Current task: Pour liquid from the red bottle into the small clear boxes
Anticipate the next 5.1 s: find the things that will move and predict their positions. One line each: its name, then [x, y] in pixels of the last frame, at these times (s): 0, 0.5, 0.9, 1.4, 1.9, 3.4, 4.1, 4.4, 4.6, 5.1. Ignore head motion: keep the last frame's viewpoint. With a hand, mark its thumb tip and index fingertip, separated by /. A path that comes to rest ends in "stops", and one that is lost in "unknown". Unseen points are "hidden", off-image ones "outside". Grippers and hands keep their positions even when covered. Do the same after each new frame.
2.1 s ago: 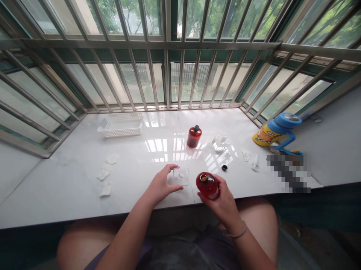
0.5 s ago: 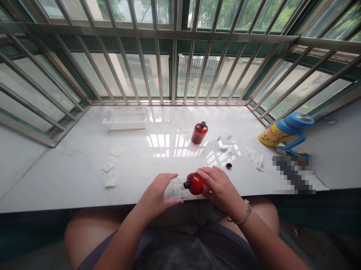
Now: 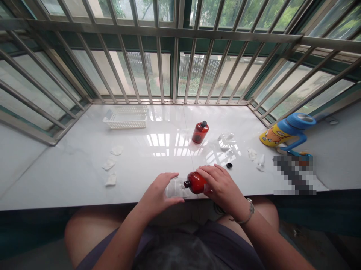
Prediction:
right hand: [211, 186]/[196, 172] [213, 184]/[197, 171] [213, 184]/[196, 171] [212, 183]/[197, 171] [212, 183]/[197, 171] [212, 182]/[197, 171] [211, 179]/[197, 170] [212, 179]/[197, 169] stops

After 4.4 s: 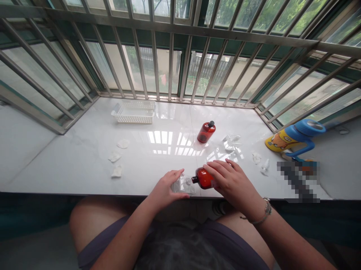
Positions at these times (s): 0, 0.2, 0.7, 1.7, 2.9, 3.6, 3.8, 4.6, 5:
right hand: [217, 178]/[203, 167] [218, 177]/[204, 167] [218, 176]/[205, 167] [219, 175]/[205, 166] [220, 176]/[206, 166] [221, 175]/[207, 166] stops

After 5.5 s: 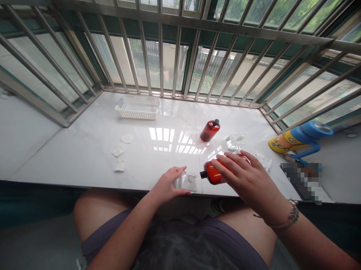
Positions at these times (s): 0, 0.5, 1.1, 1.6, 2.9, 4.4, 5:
red bottle: [216, 172] [217, 170] [214, 171] [210, 170] [207, 169] [206, 166] [205, 166]
small clear box: [187, 182] [186, 182] [186, 182] [186, 182] [186, 182] [178, 167] [176, 164]
left hand: [190, 194]/[188, 167] [190, 194]/[188, 167] [190, 193]/[189, 167] [191, 194]/[189, 167] [190, 194]/[188, 167] [179, 174]/[173, 159] [174, 173]/[169, 158]
right hand: [228, 171]/[212, 163] [229, 171]/[213, 163] [226, 170]/[209, 163] [219, 169]/[204, 164] [212, 168]/[200, 165] [199, 174]/[208, 158] [215, 187]/[224, 172]

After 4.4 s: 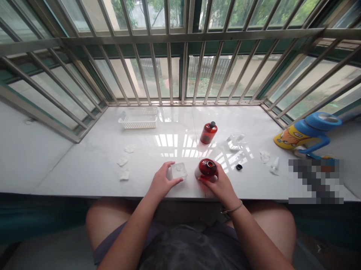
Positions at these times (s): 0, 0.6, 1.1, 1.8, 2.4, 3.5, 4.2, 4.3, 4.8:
small clear box: [178, 172] [176, 170] [169, 163] [157, 160] [162, 166] stops
left hand: [180, 179]/[174, 164] [176, 178]/[170, 164] [171, 170]/[164, 159] [158, 166]/[151, 156] [162, 172]/[159, 161] [150, 175]/[152, 176] [199, 184]/[193, 169] [206, 183]/[199, 161] [218, 172]/[214, 155]
right hand: [200, 178]/[208, 161] [217, 190]/[225, 174] [221, 192]/[226, 178] [221, 192]/[223, 181] [221, 192]/[223, 181] [227, 190]/[228, 180] [235, 165]/[233, 164] [234, 166]/[234, 163] [232, 169]/[233, 164]

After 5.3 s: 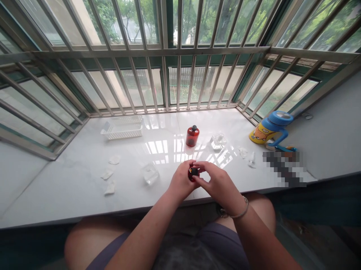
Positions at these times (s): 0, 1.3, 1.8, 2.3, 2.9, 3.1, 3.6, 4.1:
red bottle: [193, 175] [193, 175] [193, 176] [193, 169] [195, 154] stops
small clear box: [150, 175] [150, 175] [150, 175] [150, 175] [150, 172] [152, 173] [166, 178] [184, 182]
black bottle cap: [195, 171] [192, 171] [191, 172] [196, 162] [198, 146] stops
white nozzle cap: [252, 160] [252, 160] [252, 160] [252, 160] [252, 160] [252, 160] [254, 159] [198, 177]
left hand: [198, 179]/[197, 164] [200, 181]/[193, 161] [199, 180]/[193, 161] [198, 189]/[185, 162] [159, 172]/[148, 161] [161, 175]/[153, 164] [173, 183]/[167, 170] [192, 191]/[186, 174]
right hand: [198, 175]/[193, 165] [199, 176]/[204, 165] [194, 177]/[197, 163] [195, 165]/[199, 158] [233, 154]/[230, 147] [254, 158]/[247, 152] [252, 158]/[249, 155] [197, 180]/[195, 174]

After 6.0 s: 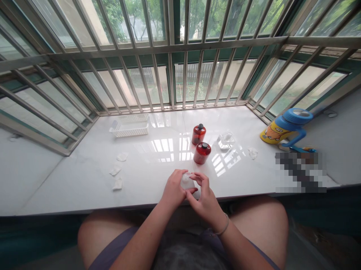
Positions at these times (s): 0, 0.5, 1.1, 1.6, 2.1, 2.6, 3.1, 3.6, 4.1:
red bottle: [198, 134] [198, 134] [198, 134] [198, 134] [198, 134] [199, 132] [174, 136] [140, 166] [138, 166]
small clear box: [188, 184] [187, 182] [187, 181] [202, 184] [235, 158] stops
small clear box: [226, 141] [226, 141] [226, 141] [226, 141] [226, 141] [226, 141] [224, 138] [191, 151] [179, 175]
white nozzle cap: [190, 182] [189, 180] [191, 180] [206, 179] [241, 153] hidden hidden hidden [236, 154]
left hand: [194, 187]/[189, 173] [191, 185]/[190, 173] [187, 184]/[189, 173] [191, 197]/[180, 170] [188, 170]/[186, 163] [205, 135]/[197, 123] [182, 138]/[173, 128] [148, 167]/[135, 157] [150, 186]/[152, 184]
right hand: [190, 191]/[195, 175] [189, 184]/[191, 172] [187, 181]/[189, 176] [204, 179]/[209, 173] [235, 155]/[244, 149] [234, 138]/[235, 133] [228, 132]/[229, 132] [196, 147]/[196, 143] [182, 173]/[180, 164]

